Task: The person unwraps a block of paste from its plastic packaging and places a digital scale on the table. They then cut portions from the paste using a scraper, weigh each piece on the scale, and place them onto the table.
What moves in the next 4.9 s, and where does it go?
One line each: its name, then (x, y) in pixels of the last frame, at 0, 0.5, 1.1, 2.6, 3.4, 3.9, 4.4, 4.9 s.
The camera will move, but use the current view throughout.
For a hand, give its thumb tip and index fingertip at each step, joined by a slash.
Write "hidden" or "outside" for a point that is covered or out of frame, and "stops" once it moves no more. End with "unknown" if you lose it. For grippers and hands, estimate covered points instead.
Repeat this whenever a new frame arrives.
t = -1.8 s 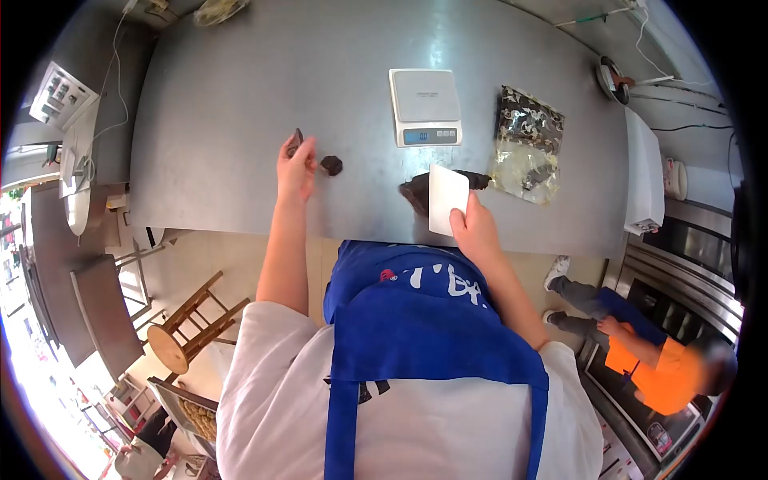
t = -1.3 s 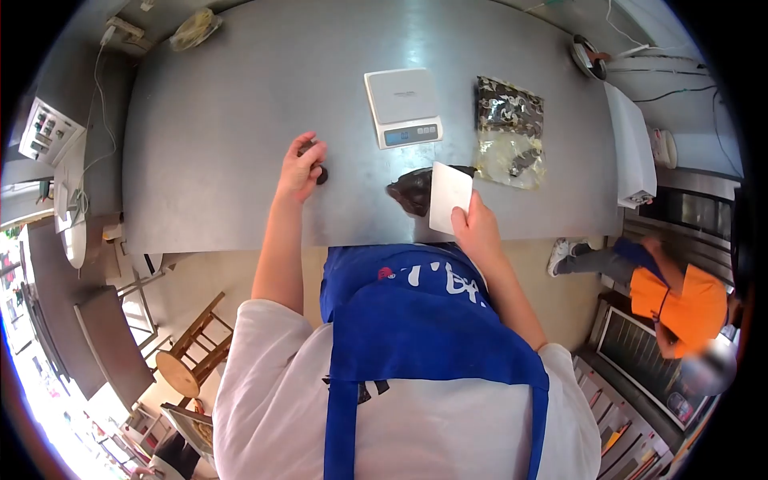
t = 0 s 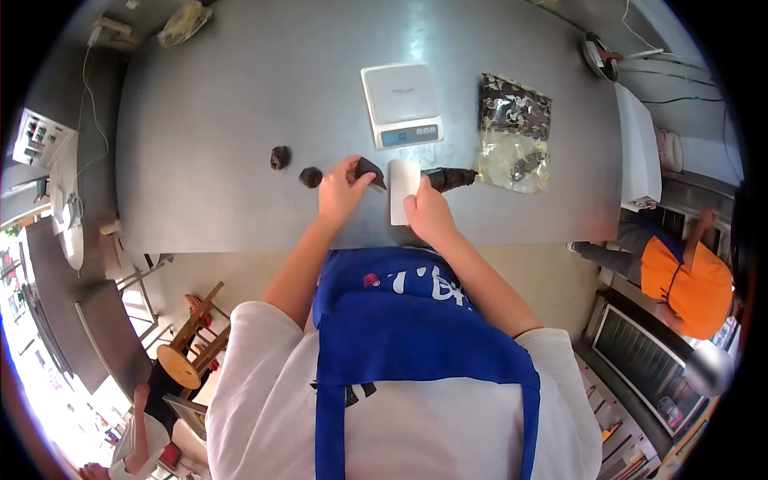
white plastic scraper: (404, 192) (443, 174) (419, 207) (460, 189) (381, 184) (453, 194) (436, 199) (386, 199)
rounded lump of dark paste: (370, 173) (381, 131) (394, 98) (380, 114) (369, 184) (385, 96) (375, 94) (375, 94)
oblong piece of dark paste: hidden hidden hidden (426, 89) (426, 89) (426, 89) (389, 157) (369, 203)
left hand: (372, 178)/(359, 159) (379, 102)/(387, 119) (388, 204)/(386, 193) (391, 111)/(375, 94) (372, 199)/(364, 172) (393, 104)/(385, 74) (390, 170)/(396, 141) (370, 216)/(367, 193)
right hand: (410, 198)/(417, 190) (452, 189)/(458, 171) (441, 223)/(438, 208) (468, 202)/(475, 199) (389, 201)/(395, 191) (461, 204)/(467, 198) (446, 212)/(450, 201) (400, 218)/(404, 207)

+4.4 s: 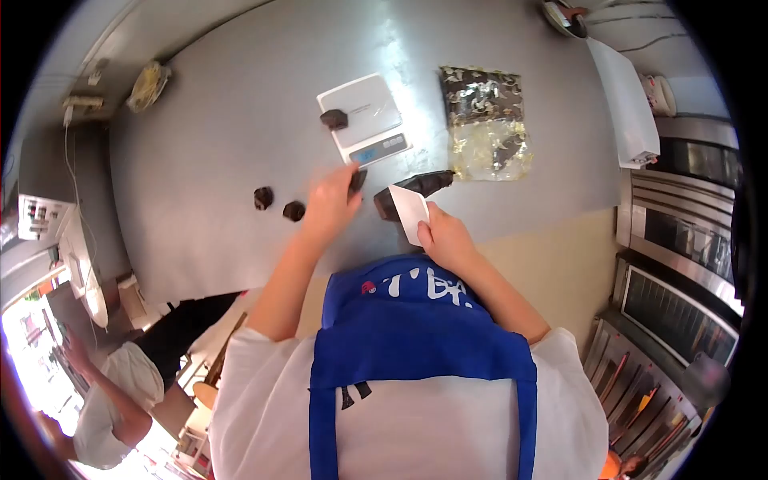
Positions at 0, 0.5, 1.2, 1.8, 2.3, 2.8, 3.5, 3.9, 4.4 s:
white plastic scraper: (409, 212) (362, 222) (365, 220) (397, 212) (399, 198) (416, 206) (392, 219) (383, 222) (399, 211)
rounded lump of dark paste: (334, 119) (334, 119) (334, 119) (340, 119) (263, 174) stops
oblong piece of dark paste: (358, 180) (352, 225) (340, 224) (363, 115) (363, 115) (363, 115) (332, 172) (362, 223) (307, 190)
left hand: (358, 194)/(357, 165) (353, 238)/(345, 218) (346, 231)/(337, 215) (343, 127)/(335, 106) (356, 210)/(356, 197) (378, 207)/(373, 198) (342, 183)/(329, 161) (365, 232)/(356, 206) (313, 200)/(298, 180)
right hand: (422, 224)/(425, 211) (379, 238)/(380, 227) (380, 231)/(383, 221) (413, 225)/(416, 214) (413, 209)/(414, 196) (428, 218)/(432, 205) (408, 227)/(409, 215) (400, 239)/(401, 229) (408, 220)/(415, 213)

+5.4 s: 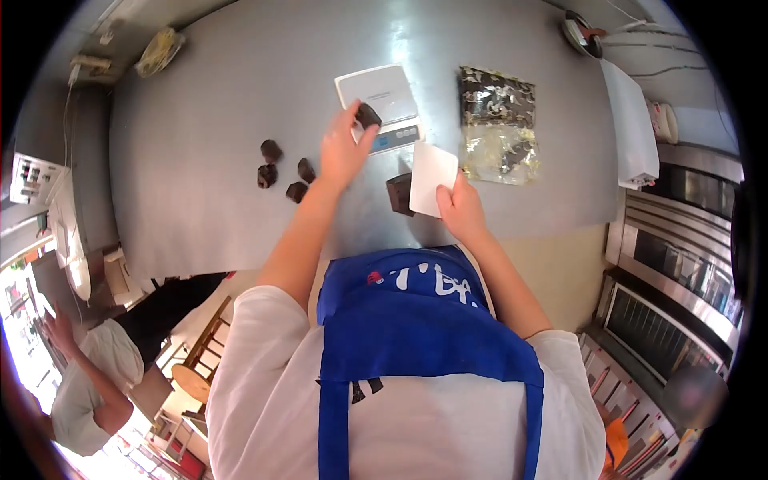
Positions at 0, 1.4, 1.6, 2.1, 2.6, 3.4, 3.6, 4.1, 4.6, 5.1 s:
white plastic scraper: (433, 179) (407, 205) (403, 200) (438, 184) (431, 199) (426, 209) (429, 204) (419, 193) (422, 197) (397, 179)
knobbly lump of dark paste: (367, 116) (366, 107) (366, 107) (366, 107) (366, 107) (366, 107) (370, 104) (306, 143) (291, 122) (291, 122)
left hand: (375, 129)/(357, 102) (370, 205)/(366, 187) (390, 210)/(383, 197) (367, 124)/(360, 110) (400, 200)/(399, 182) (392, 167)/(388, 145) (376, 111)/(376, 90) (274, 127)/(301, 123) (369, 175)/(363, 149) (395, 208)/(390, 179)
right hand: (441, 187)/(444, 179) (422, 219)/(424, 204) (414, 218)/(416, 205) (447, 189)/(450, 180) (441, 204)/(444, 194) (435, 211)/(435, 202) (438, 208)/(439, 197) (427, 196)/(426, 181) (429, 201)/(434, 190) (403, 198)/(409, 186)

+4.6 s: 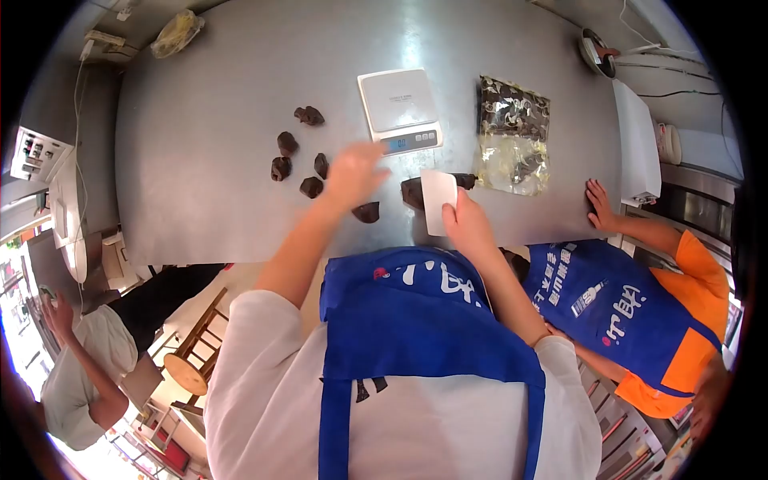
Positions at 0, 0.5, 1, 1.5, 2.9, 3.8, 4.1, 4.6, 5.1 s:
white plastic scraper: (439, 202) (414, 182) (474, 214) (444, 212) (486, 189) (422, 209) (416, 200) (441, 191) (449, 199)
long block of dark paste: (416, 192) (416, 192) (416, 192) (450, 176) (511, 177) (464, 186) stops
squarish chunk of dark paste: hidden (407, 194) (393, 111) stops
left hand: (388, 176)/(384, 150) (410, 211)/(406, 181) (410, 130)/(407, 98) (440, 200)/(429, 153) (464, 185)/(471, 166) (399, 201)/(404, 187) (398, 200)/(403, 188) (398, 147)/(391, 139) (418, 203)/(416, 175)
right hand: (446, 206)/(451, 196) (419, 201)/(425, 190) (482, 220)/(483, 210) (457, 211)/(446, 211) (494, 193)/(498, 193) (428, 215)/(436, 209) (421, 215)/(429, 205) (450, 198)/(454, 188) (458, 207)/(465, 197)

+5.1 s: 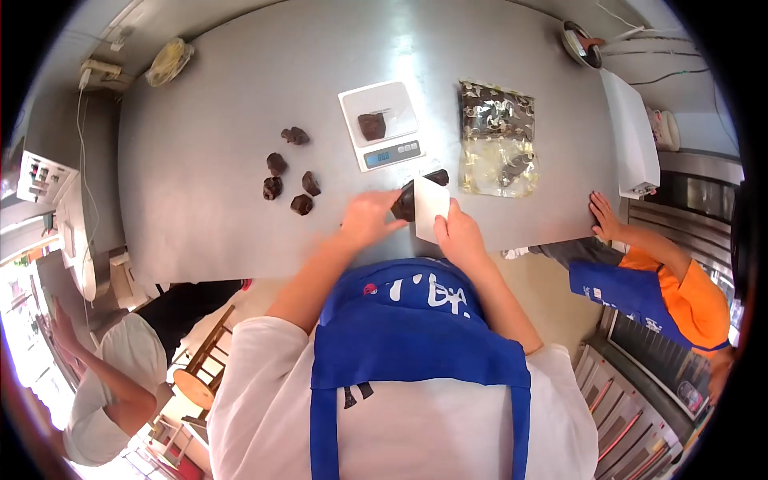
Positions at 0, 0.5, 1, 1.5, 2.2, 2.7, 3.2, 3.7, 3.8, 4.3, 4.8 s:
white plastic scraper: (431, 209) (423, 212) (419, 216) (402, 206) (429, 207) (418, 212) (417, 211) (437, 201) (437, 199) (369, 199) (428, 201)
squarish chunk of dark paste: (372, 125) (372, 125) (372, 125) (372, 125) (372, 125) (372, 125) (372, 125) (377, 121) (357, 118) (289, 214) (270, 209)
left hand: (401, 215)/(397, 187) (398, 212)/(397, 198) (393, 210)/(390, 198) (380, 191)/(375, 185) (397, 213)/(395, 191) (399, 215)/(396, 195) (397, 205)/(391, 184) (373, 131)/(379, 114) (360, 116)/(358, 110) (265, 207)/(284, 206) (246, 196)/(254, 185)
right hand: (440, 216)/(448, 205) (433, 217)/(441, 206) (429, 219)/(437, 205) (410, 209)/(414, 199) (438, 212)/(441, 202) (427, 215)/(436, 202) (425, 213)/(430, 208) (448, 209)/(451, 193) (448, 204)/(448, 189) (384, 206)/(379, 184) (440, 210)/(440, 191)

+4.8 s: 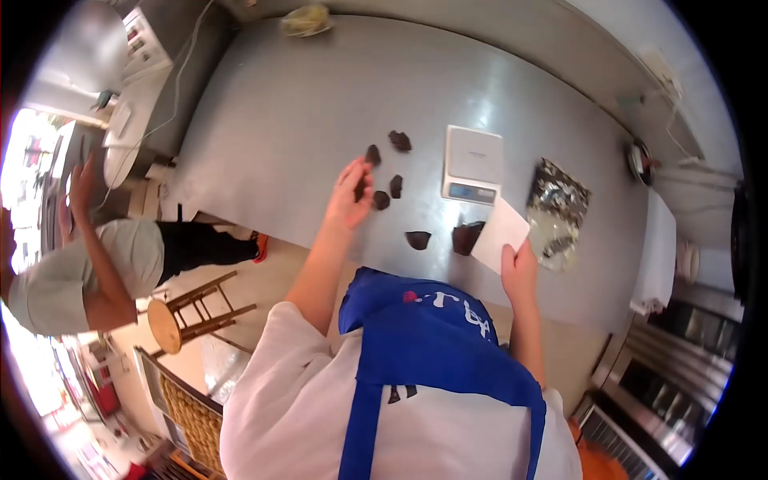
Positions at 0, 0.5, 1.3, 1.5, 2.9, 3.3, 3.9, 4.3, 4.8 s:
white plastic scraper: (500, 236) (482, 245) (505, 251) (493, 251) (495, 248) (487, 249) (467, 235) (466, 238) (457, 232)
wedge of dark paste: (418, 240) (418, 240) (470, 156) stops
squarish chunk of dark paste: (360, 188) (335, 189) stops
left hand: (353, 165)/(361, 161) (384, 208)/(377, 181) (487, 160)/(476, 154) (489, 161)/(486, 142) (462, 244)/(469, 220) (459, 244)/(464, 222) (451, 240)/(451, 228) (451, 225)/(446, 222) (443, 229)/(449, 210)
right hand: (508, 246)/(511, 232) (491, 259)/(494, 249) (512, 263)/(513, 257) (502, 259)/(502, 255) (502, 254)/(503, 249) (496, 257)/(497, 252) (466, 250)/(475, 244) (474, 241)/(475, 236) (460, 246)/(466, 237)

